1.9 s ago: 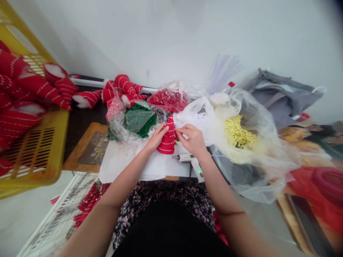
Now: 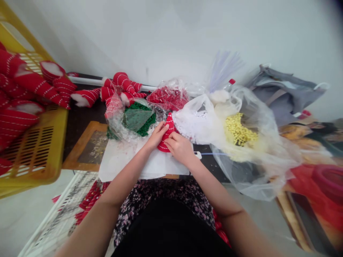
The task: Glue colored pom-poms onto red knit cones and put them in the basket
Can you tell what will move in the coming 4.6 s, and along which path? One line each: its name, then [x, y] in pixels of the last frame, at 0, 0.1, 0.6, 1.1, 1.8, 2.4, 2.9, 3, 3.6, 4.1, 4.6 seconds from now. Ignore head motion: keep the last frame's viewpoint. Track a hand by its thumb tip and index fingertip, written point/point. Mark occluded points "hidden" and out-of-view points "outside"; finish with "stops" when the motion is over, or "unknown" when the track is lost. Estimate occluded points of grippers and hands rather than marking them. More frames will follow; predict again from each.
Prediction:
red knit cone with white stitching: [167, 135] [168, 135] [166, 135] [166, 135] [168, 137] [167, 137] [153, 147] stops
yellow pom-pom: hidden hidden [174, 136] [174, 136] hidden hidden hidden hidden hidden [161, 151] [163, 151]
yellow pom-pom: hidden hidden [160, 139] [160, 139] [163, 143] [161, 141] [147, 153] [148, 153] [148, 153] stops
yellow pom-pom: hidden hidden hidden hidden [173, 130] [170, 128] [154, 137] [154, 137] [154, 138] [152, 140] [155, 139]
left hand: [170, 125]/[168, 129] [170, 125]/[168, 129] [166, 122]/[166, 122] [166, 122]/[165, 122] [169, 126]/[170, 125] [168, 125]/[167, 124] [151, 135]/[152, 132] [152, 135]/[153, 132] stops
right hand: [166, 142]/[164, 144] [167, 140]/[165, 142] [177, 137]/[175, 137] [186, 136]/[182, 136] [174, 129]/[174, 131] [185, 124]/[181, 124] [180, 140]/[175, 142] [179, 140]/[175, 141] [159, 142]/[158, 144] [149, 128]/[148, 131] [160, 124]/[155, 122]

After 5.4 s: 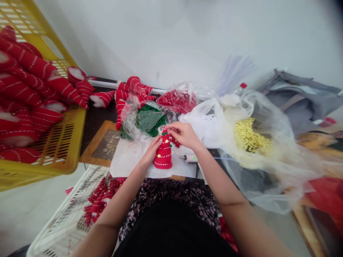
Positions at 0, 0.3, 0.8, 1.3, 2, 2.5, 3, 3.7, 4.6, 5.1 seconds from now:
red knit cone with white stitching: [163, 151] [164, 152] [165, 153] [165, 151] [162, 150] [163, 149] [162, 149] [155, 159] [149, 176] [138, 184]
yellow pom-pom: [159, 156] [161, 156] [162, 157] [161, 156] [157, 154] [158, 154] [157, 154] [147, 163] [143, 183] [128, 190]
yellow pom-pom: [167, 141] [168, 142] [168, 142] [169, 141] [165, 140] [165, 139] [165, 140] [156, 147] [153, 161] [138, 169]
green pom-pom: [170, 146] [171, 146] [172, 146] [172, 146] [169, 144] [169, 144] [166, 147] [161, 152] [150, 166] [144, 175]
green pom-pom: [164, 133] [165, 134] [166, 135] [166, 133] [163, 133] [163, 132] [162, 132] [154, 139] [150, 153] [136, 159]
white pom-pom: hidden hidden hidden hidden hidden [205, 113] [163, 155] [156, 163] [154, 180] [138, 189]
left hand: [164, 139]/[164, 137] [164, 139]/[166, 138] [166, 140]/[167, 138] [164, 139]/[164, 137] [162, 137]/[163, 136] [162, 138]/[163, 136] [162, 137]/[163, 136] [153, 144]/[157, 141] [149, 159]/[151, 159] [134, 167]/[139, 162]
right hand: [169, 131]/[163, 132] [169, 133]/[164, 135] [166, 137]/[164, 137] [177, 121]/[177, 125] [203, 127]/[203, 132] [206, 118]/[201, 114] [163, 155]/[163, 157] [177, 146]/[173, 146] [152, 176]/[147, 178] [202, 142]/[201, 143]

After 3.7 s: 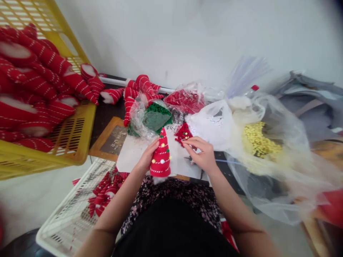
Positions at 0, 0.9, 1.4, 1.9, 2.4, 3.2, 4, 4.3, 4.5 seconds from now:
red knit cone with white stitching: [161, 157] [155, 173] [143, 180] [101, 202] hidden hidden hidden hidden hidden
red knit cone with white stitching: [130, 99] [130, 99] [130, 99] [130, 99] [130, 99] [144, 141] [182, 147] [185, 144] [187, 143]
white hot glue gun: [206, 164] [206, 164] [206, 164] [206, 164] [204, 164] [223, 166] [232, 170] [233, 173] [229, 176]
yellow pom-pom: [153, 161] [149, 179] [134, 185] hidden hidden hidden hidden hidden hidden
yellow pom-pom: [163, 145] [159, 159] [144, 165] hidden hidden hidden hidden hidden hidden
green pom-pom: [167, 151] [156, 164] [150, 171] hidden hidden hidden hidden hidden hidden
green pom-pom: [161, 137] [157, 151] [143, 155] hidden hidden hidden hidden hidden hidden
white pom-pom: [162, 161] [159, 178] [143, 185] hidden hidden hidden hidden hidden hidden
left hand: [160, 142]/[164, 139] [156, 156]/[158, 156] [141, 163]/[145, 159] [82, 181]/[88, 188] [122, 128]/[120, 122] [139, 117]/[141, 115] [186, 128]/[185, 131] unknown
right hand: [185, 145]/[180, 145] [159, 173]/[154, 175] [212, 143]/[210, 143] [213, 157]/[216, 160] [203, 172]/[208, 171] [212, 172]/[208, 172] [221, 174]/[214, 174] [224, 178]/[216, 175] [220, 179]/[212, 182]

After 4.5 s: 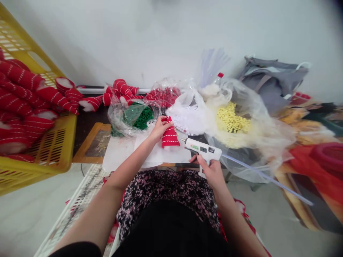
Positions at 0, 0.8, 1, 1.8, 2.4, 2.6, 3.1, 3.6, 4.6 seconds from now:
white hot glue gun: [204, 151] [184, 153] [184, 152] [187, 147] [183, 146] [186, 147] [191, 143] [193, 144] [176, 150]
right hand: [196, 155]/[192, 161] [187, 160]/[187, 164] [187, 160]/[187, 162] [190, 156]/[188, 159] [187, 155]/[187, 157] [190, 155]/[190, 155] [192, 151]/[190, 161] [194, 153]/[195, 154] [182, 159]/[184, 161]

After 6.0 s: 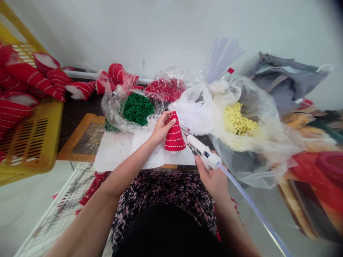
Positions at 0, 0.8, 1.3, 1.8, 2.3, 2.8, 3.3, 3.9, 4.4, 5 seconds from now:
red knit cone with white stitching: [175, 134] [174, 135] [174, 136] [174, 136] [173, 136] [175, 138] [173, 136] [154, 135] [156, 136] [157, 136]
white hot glue gun: [204, 153] [210, 149] [212, 143] [205, 143] hidden hidden [216, 140] [197, 141] [186, 131] [186, 131]
left hand: [176, 119]/[174, 114] [176, 120]/[175, 114] [175, 118]/[175, 115] [176, 119]/[175, 116] [175, 116]/[174, 116] [176, 118]/[174, 118] [172, 116]/[170, 115] [155, 114]/[154, 115] [156, 116]/[155, 117] [158, 117]/[158, 117]
right hand: [196, 157]/[198, 155] [197, 154]/[196, 162] [193, 151]/[194, 149] [190, 150]/[191, 146] [196, 147]/[197, 144] [191, 145]/[192, 145] [198, 146]/[196, 150] [193, 139]/[197, 145] [177, 129]/[175, 131] [160, 136]/[158, 140]

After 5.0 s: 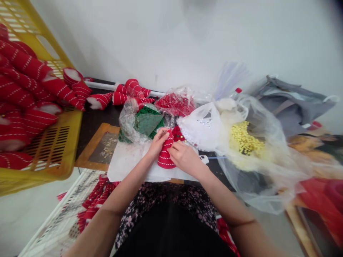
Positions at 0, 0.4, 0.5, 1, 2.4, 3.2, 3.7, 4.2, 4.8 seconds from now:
yellow pom-pom: hidden hidden hidden hidden hidden [180, 149] [173, 153] [166, 157] [164, 156]
right hand: [170, 152]/[169, 155] [177, 158]/[175, 159] [174, 161]/[173, 162] [174, 161]/[170, 162] [187, 144]/[184, 144] [180, 149]/[178, 145] [166, 157]/[165, 159] [168, 156]/[166, 157] [182, 142]/[178, 142]

